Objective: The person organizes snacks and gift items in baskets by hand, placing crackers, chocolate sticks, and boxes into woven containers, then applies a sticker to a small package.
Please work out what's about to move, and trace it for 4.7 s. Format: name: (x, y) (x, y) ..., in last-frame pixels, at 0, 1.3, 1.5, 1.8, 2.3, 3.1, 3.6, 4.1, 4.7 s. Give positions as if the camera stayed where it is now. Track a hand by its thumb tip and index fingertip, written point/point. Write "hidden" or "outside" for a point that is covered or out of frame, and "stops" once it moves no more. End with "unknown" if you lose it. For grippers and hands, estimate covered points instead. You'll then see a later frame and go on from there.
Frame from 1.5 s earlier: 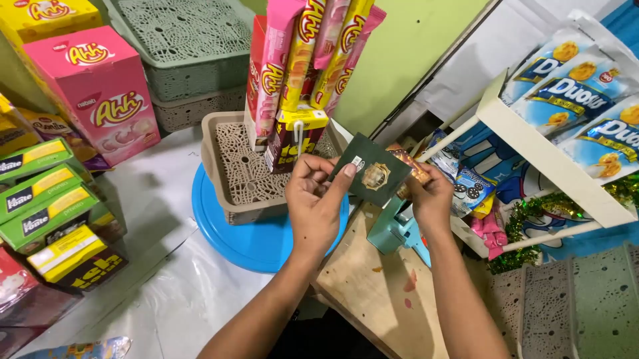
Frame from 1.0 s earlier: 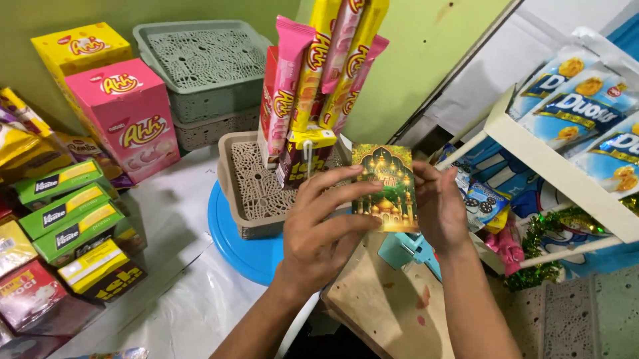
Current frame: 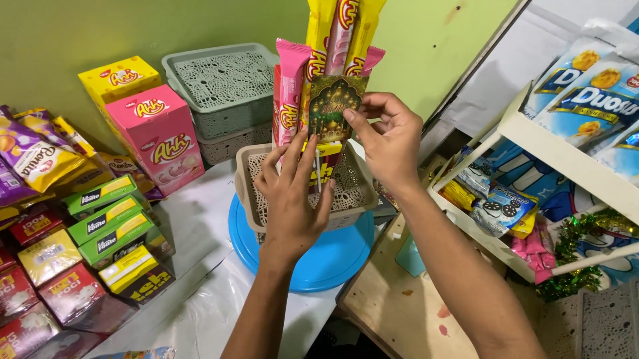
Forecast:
dark green and gold gift envelope: (334, 108) (331, 110) (334, 110) (410, 169) (443, 240) (442, 302) (443, 297) (440, 299) (452, 294)
left hand: (327, 181)/(316, 137) (331, 173)/(315, 141) (331, 171)/(321, 148) (397, 222)/(396, 219) (444, 258)/(443, 231) (447, 315)/(443, 306) (449, 310)/(443, 314) (443, 312)/(450, 319) (436, 289)/(440, 291)
right hand: (349, 108)/(358, 101) (345, 129)/(358, 130) (345, 129)/(360, 117) (429, 181)/(395, 156) (443, 260)/(425, 284) (451, 311)/(442, 327) (447, 306)/(446, 321) (446, 311)/(449, 307) (461, 299)/(449, 299)

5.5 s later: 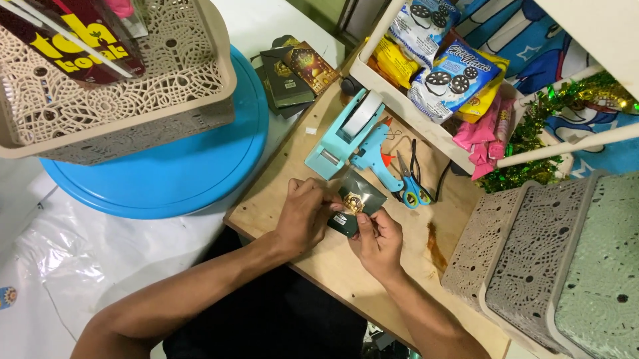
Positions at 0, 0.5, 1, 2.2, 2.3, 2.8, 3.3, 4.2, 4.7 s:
dark green and gold gift envelope: (354, 204) (352, 208) (350, 215) (349, 225) (349, 224) (349, 223) (348, 224) (344, 213) (357, 207)
left hand: (340, 203)/(340, 202) (336, 197)/(335, 198) (331, 197)/(332, 198) (328, 196)/(329, 199) (328, 196)/(329, 197) (326, 194)/(326, 194) (325, 192)/(324, 193) (323, 199)/(328, 185) (354, 239)/(365, 229)
right hand: (364, 214)/(359, 229) (365, 217)/(360, 237) (364, 225)/(358, 246) (358, 235)/(365, 254) (362, 230)/(367, 252) (362, 231)/(374, 250) (360, 235)/(370, 251) (350, 217)/(362, 210) (365, 237)/(362, 218)

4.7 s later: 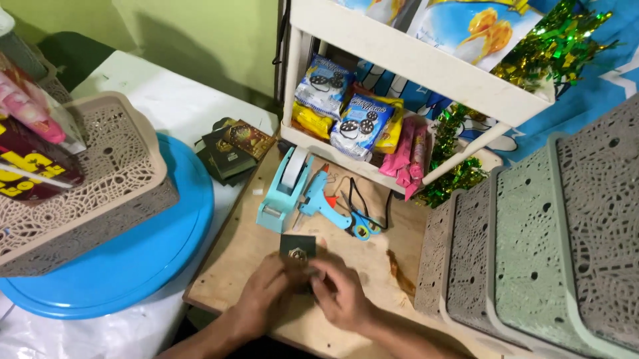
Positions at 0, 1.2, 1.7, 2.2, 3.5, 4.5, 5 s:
left hand: (304, 284)/(310, 271) (313, 272)/(317, 266) (274, 231)/(266, 235) (234, 155)/(247, 171) (343, 206)/(346, 209) (330, 287)/(271, 279) (185, 298)/(156, 333)
right hand: (316, 279)/(310, 261) (327, 269)/(323, 269) (326, 274)/(322, 274) (327, 272)/(322, 275) (326, 272)/(323, 277) (349, 257)/(342, 246) (322, 284)/(346, 277)

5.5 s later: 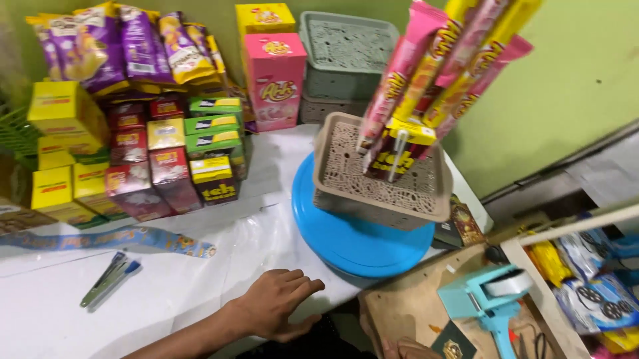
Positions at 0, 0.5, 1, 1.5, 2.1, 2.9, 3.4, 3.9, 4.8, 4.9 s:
red Teh Poci vanilla tea box: (175, 179) (175, 179) (175, 179) (175, 179) (175, 179) (175, 179) (181, 190) (213, 216) (265, 243) (261, 220)
left hand: (320, 316)/(320, 291) (290, 303)/(293, 275) (261, 287)/(254, 273) (222, 278)/(233, 231) (187, 279)/(229, 238) (250, 318)/(259, 277) (271, 286)/(270, 258) (261, 271)/(254, 254) (228, 282)/(217, 242) (232, 265)/(216, 225)
right hand: (388, 333)/outside (299, 285)/(319, 320) (227, 245)/(253, 275) (212, 253)/(202, 241) (192, 232)/(169, 235) (157, 218)/(156, 163) (162, 225)/(166, 176) (216, 241)/(209, 193) (324, 292)/(340, 246) (337, 306)/(353, 264)

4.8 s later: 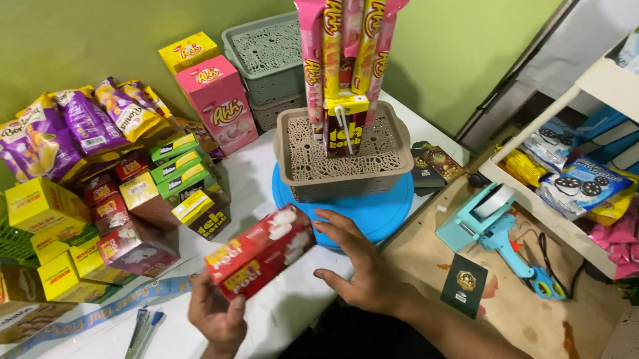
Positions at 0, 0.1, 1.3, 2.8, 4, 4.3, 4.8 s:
red Teh Poci vanilla tea box: (262, 252) (248, 233) (287, 152) (285, 151) (285, 147) stops
left hand: (238, 297)/(217, 267) (233, 281)/(209, 252) (279, 186)/(259, 165) (280, 191)/(252, 163) (273, 185)/(258, 162) (268, 182)/(256, 156) (259, 170)/(259, 150)
right hand: (320, 273)/(317, 228) (335, 280)/(333, 239) (372, 301)/(367, 279) stops

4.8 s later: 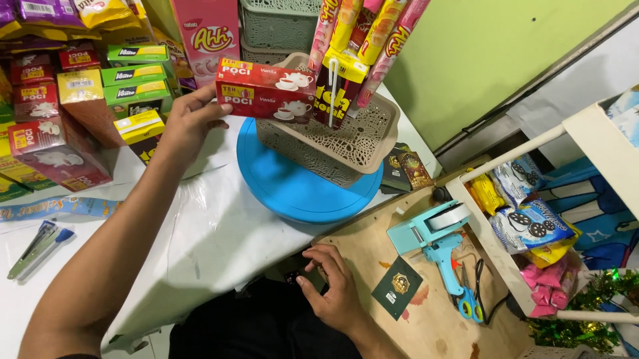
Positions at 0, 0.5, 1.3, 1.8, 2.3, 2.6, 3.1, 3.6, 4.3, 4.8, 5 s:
red Teh Poci vanilla tea box: (266, 91) (266, 59) (271, 52) (208, 26) (247, 26) (239, 30) (218, 19) (240, 24) outside (34, 101) (43, 97)
left hand: (227, 109)/(234, 89) (240, 56)/(230, 17) (251, 38)/(239, 13) (171, 36)/(186, 26) (224, 41)/(244, 35) (254, 56)/(232, 17) (223, 44)/outside (205, 17)/outside (79, 37)/outside (29, 104)/outside (65, 102)/(7, 72)

